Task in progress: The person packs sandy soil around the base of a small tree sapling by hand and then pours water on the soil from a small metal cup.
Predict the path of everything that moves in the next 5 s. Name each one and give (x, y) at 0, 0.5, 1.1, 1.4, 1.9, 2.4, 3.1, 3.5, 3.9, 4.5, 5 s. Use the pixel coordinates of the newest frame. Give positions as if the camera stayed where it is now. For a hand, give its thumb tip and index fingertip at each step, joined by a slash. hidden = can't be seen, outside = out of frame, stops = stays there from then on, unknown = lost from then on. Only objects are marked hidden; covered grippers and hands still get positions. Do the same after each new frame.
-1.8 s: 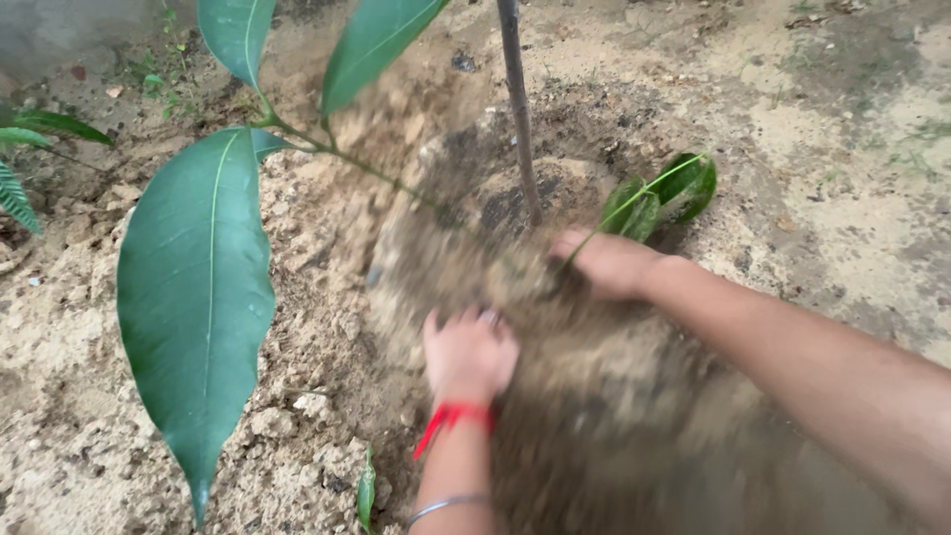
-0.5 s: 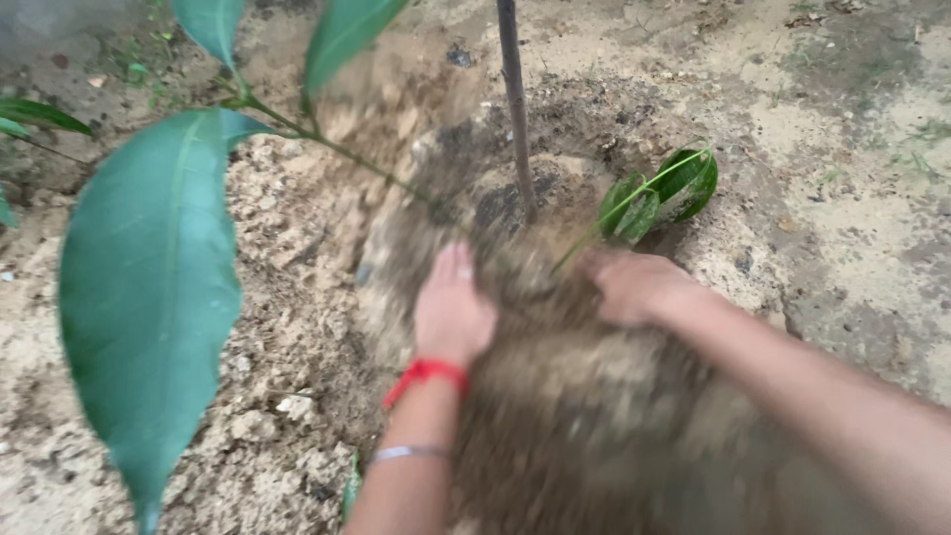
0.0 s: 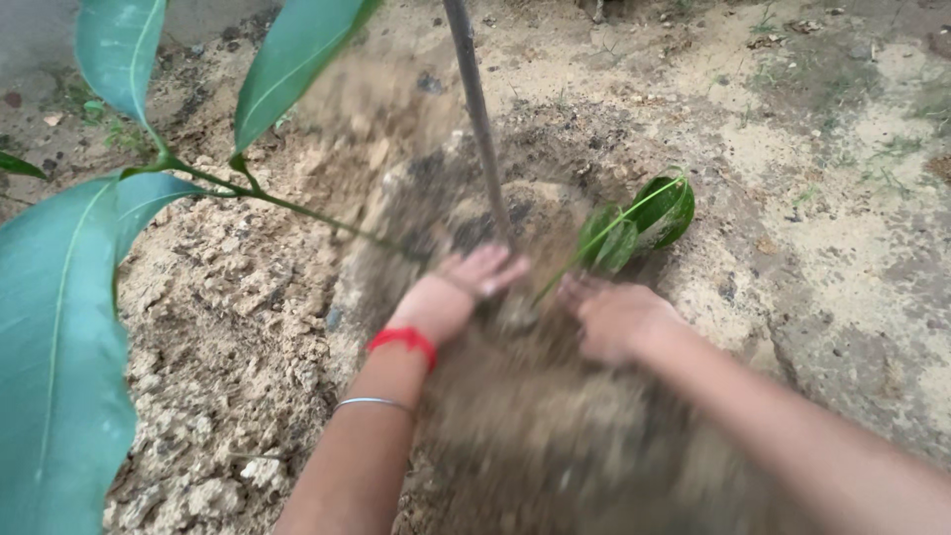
left hand: (451, 295)/(519, 263) (441, 300)/(479, 277) (497, 392)/(480, 393) (422, 390)/(465, 400) (465, 371)/(468, 379) (435, 375)/(437, 370) (448, 382)/(434, 394) (447, 384)/(431, 396) (438, 344)/(429, 345) (449, 300)/(434, 247) (434, 327)/(418, 277)
right hand: (591, 339)/(562, 284) (593, 342)/(559, 288) (576, 365)/(567, 356) (527, 391)/(498, 386) (479, 392)/(486, 382) (491, 429)/(516, 433) (533, 391)/(572, 384) (483, 436)/(468, 435) (534, 374)/(541, 373) (536, 372)/(551, 382) (535, 377)/(549, 381)

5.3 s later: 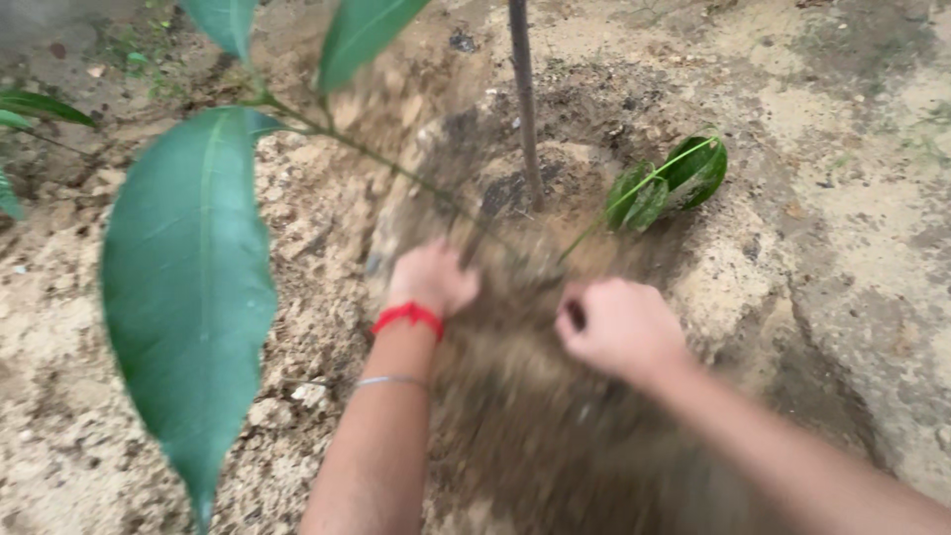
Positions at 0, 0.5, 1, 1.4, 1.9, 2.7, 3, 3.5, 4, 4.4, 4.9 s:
left hand: (472, 269)/(450, 257) (514, 355)/(513, 342) (499, 332)/(489, 332) (496, 331)/(487, 327) (494, 331)/(483, 330) stops
right hand: (563, 319)/(576, 322) (562, 315)/(569, 320) (579, 322)/(591, 302) (600, 293)/(598, 277) (563, 372)/(565, 362) (537, 338)/(537, 327) (535, 451)/(520, 430) (590, 294)/(574, 270) (564, 350)/(547, 341) (579, 483)/(524, 462) (510, 336)/(505, 327)

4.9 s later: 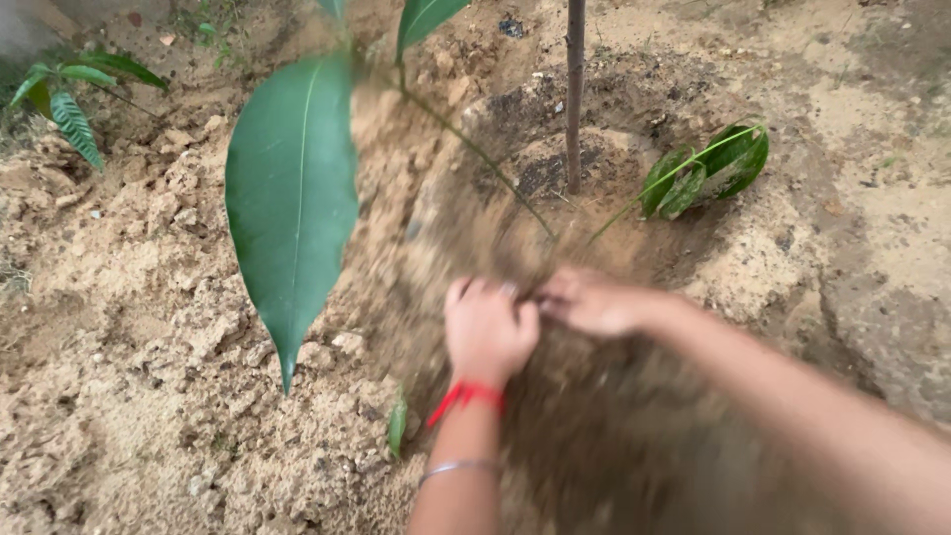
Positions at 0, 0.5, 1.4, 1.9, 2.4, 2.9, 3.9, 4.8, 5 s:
small seedling with drooping green leaves: (701, 169) (701, 169) (701, 169) (701, 169) (699, 194) (779, 221) (747, 233) (739, 247) (728, 231)
left hand: (530, 302)/(515, 302) (503, 317)/(520, 307) (503, 319)/(500, 288) (561, 302)/(557, 298) (744, 214)/(695, 178) (786, 198)/(779, 206) (773, 198)/(739, 174) (782, 215)/(755, 211) (762, 201)/(737, 200)
right hand: (541, 305)/(536, 299) (594, 466)/(551, 423) (643, 301)/(650, 291) (732, 213)/(765, 171) (723, 157)/(710, 168) (849, 225)/(855, 215) (786, 275)/(796, 288) (779, 273)/(769, 262) (832, 299)/(785, 236)

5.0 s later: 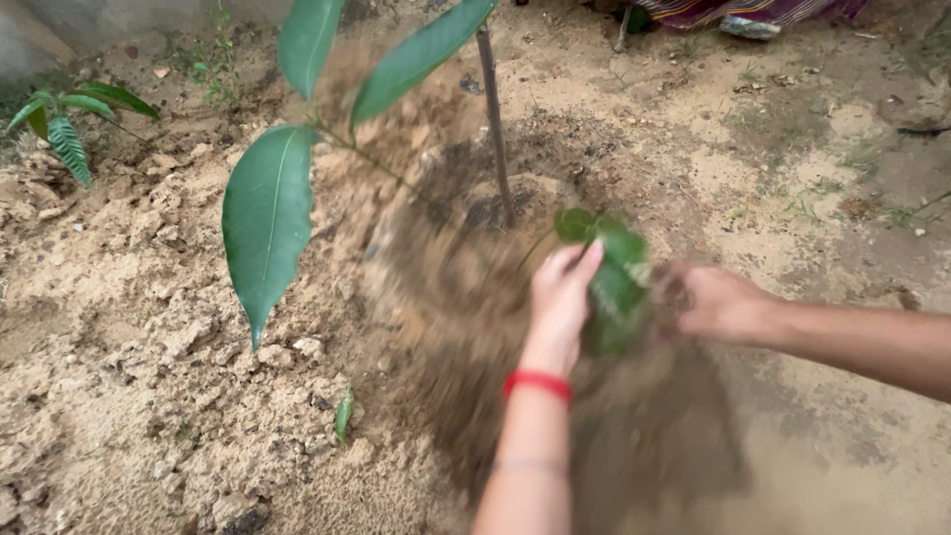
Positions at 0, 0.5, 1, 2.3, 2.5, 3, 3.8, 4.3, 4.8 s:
small seedling with drooping green leaves: (612, 270) (621, 254) (645, 274) (627, 278) (624, 274) (622, 269) (629, 255) (645, 281) (638, 270)
left hand: (605, 249)/(601, 248) (613, 236)/(633, 242) (627, 243)/(639, 236) (587, 220)/(608, 214) (590, 206)/(625, 222) (616, 220)/(634, 211) (630, 264)/(651, 261) (671, 310)/(663, 295) (647, 286)/(645, 278)
right hand: (663, 323)/(641, 276) (647, 357)/(634, 291) (652, 258)/(640, 214) (690, 390)/(669, 360) (727, 373)/(711, 361) (655, 273)/(645, 286) (695, 218)/(690, 195) (640, 255)/(641, 270) (631, 252)/(625, 259)

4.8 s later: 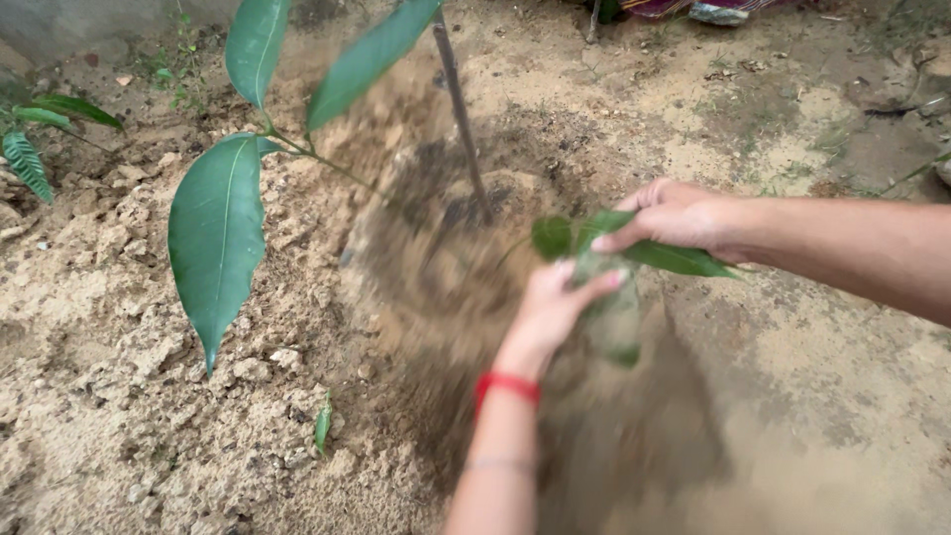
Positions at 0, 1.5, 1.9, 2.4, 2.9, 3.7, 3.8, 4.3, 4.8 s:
small seedling with drooping green leaves: (612, 262) (608, 239) (607, 236) (622, 281) (612, 267) (579, 271) (584, 269) (584, 280) (611, 275)
left hand: (617, 278)/(616, 270) (649, 310)/(627, 274) (639, 298)/(626, 268) (587, 208)/(614, 218) (578, 206)/(612, 205) (532, 210)/(571, 206) (530, 212)/(566, 208) (535, 216)/(566, 214) (570, 226)/(594, 230)
right hand: (599, 244)/(595, 251) (600, 226)/(598, 236) (601, 220)/(605, 236) (609, 296)/(617, 282) (644, 188)/(651, 117) (662, 355)/(617, 311) (679, 320)/(668, 303) (608, 313)/(630, 324) (641, 289)/(617, 283)

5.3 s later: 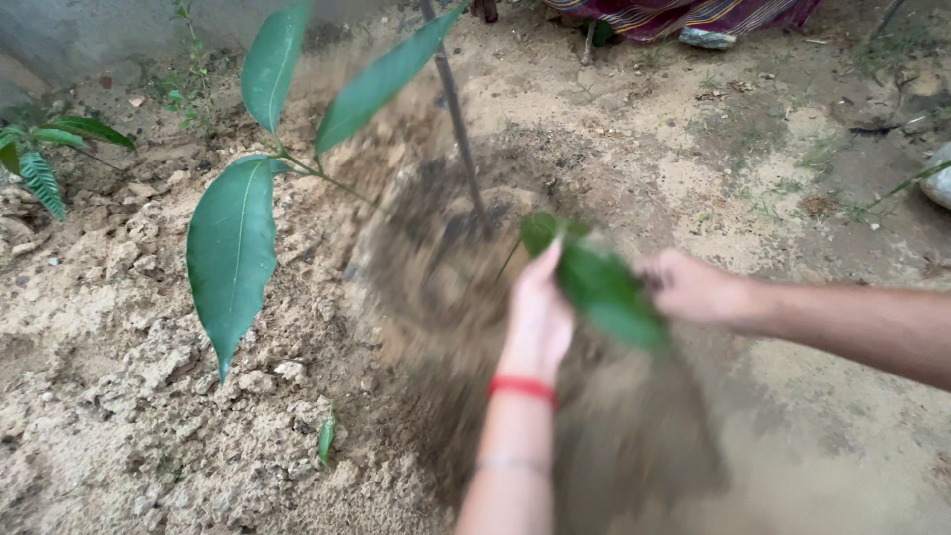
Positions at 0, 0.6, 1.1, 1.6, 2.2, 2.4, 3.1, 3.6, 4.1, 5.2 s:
small seedling with drooping green leaves: (597, 282) (593, 297) (592, 292) (609, 284) (575, 246) stops
left hand: (556, 243)/(573, 232) (566, 247)/(585, 237) (570, 245)/(592, 234) (581, 240)/(595, 229) (635, 368)/(621, 348) (487, 326)/(489, 319) (509, 306)/(475, 300) (487, 295)/(482, 305) (515, 313)/(500, 326) (417, 289)/(418, 252)
right hand: (628, 300)/(618, 308) (620, 308)/(617, 325) (629, 306)/(611, 323) (626, 286)/(598, 276) (634, 192)/(624, 189) (606, 234)/(590, 224) (558, 295)/(546, 271) (541, 307)/(531, 287) (536, 316)/(532, 301) (551, 290)/(539, 277)

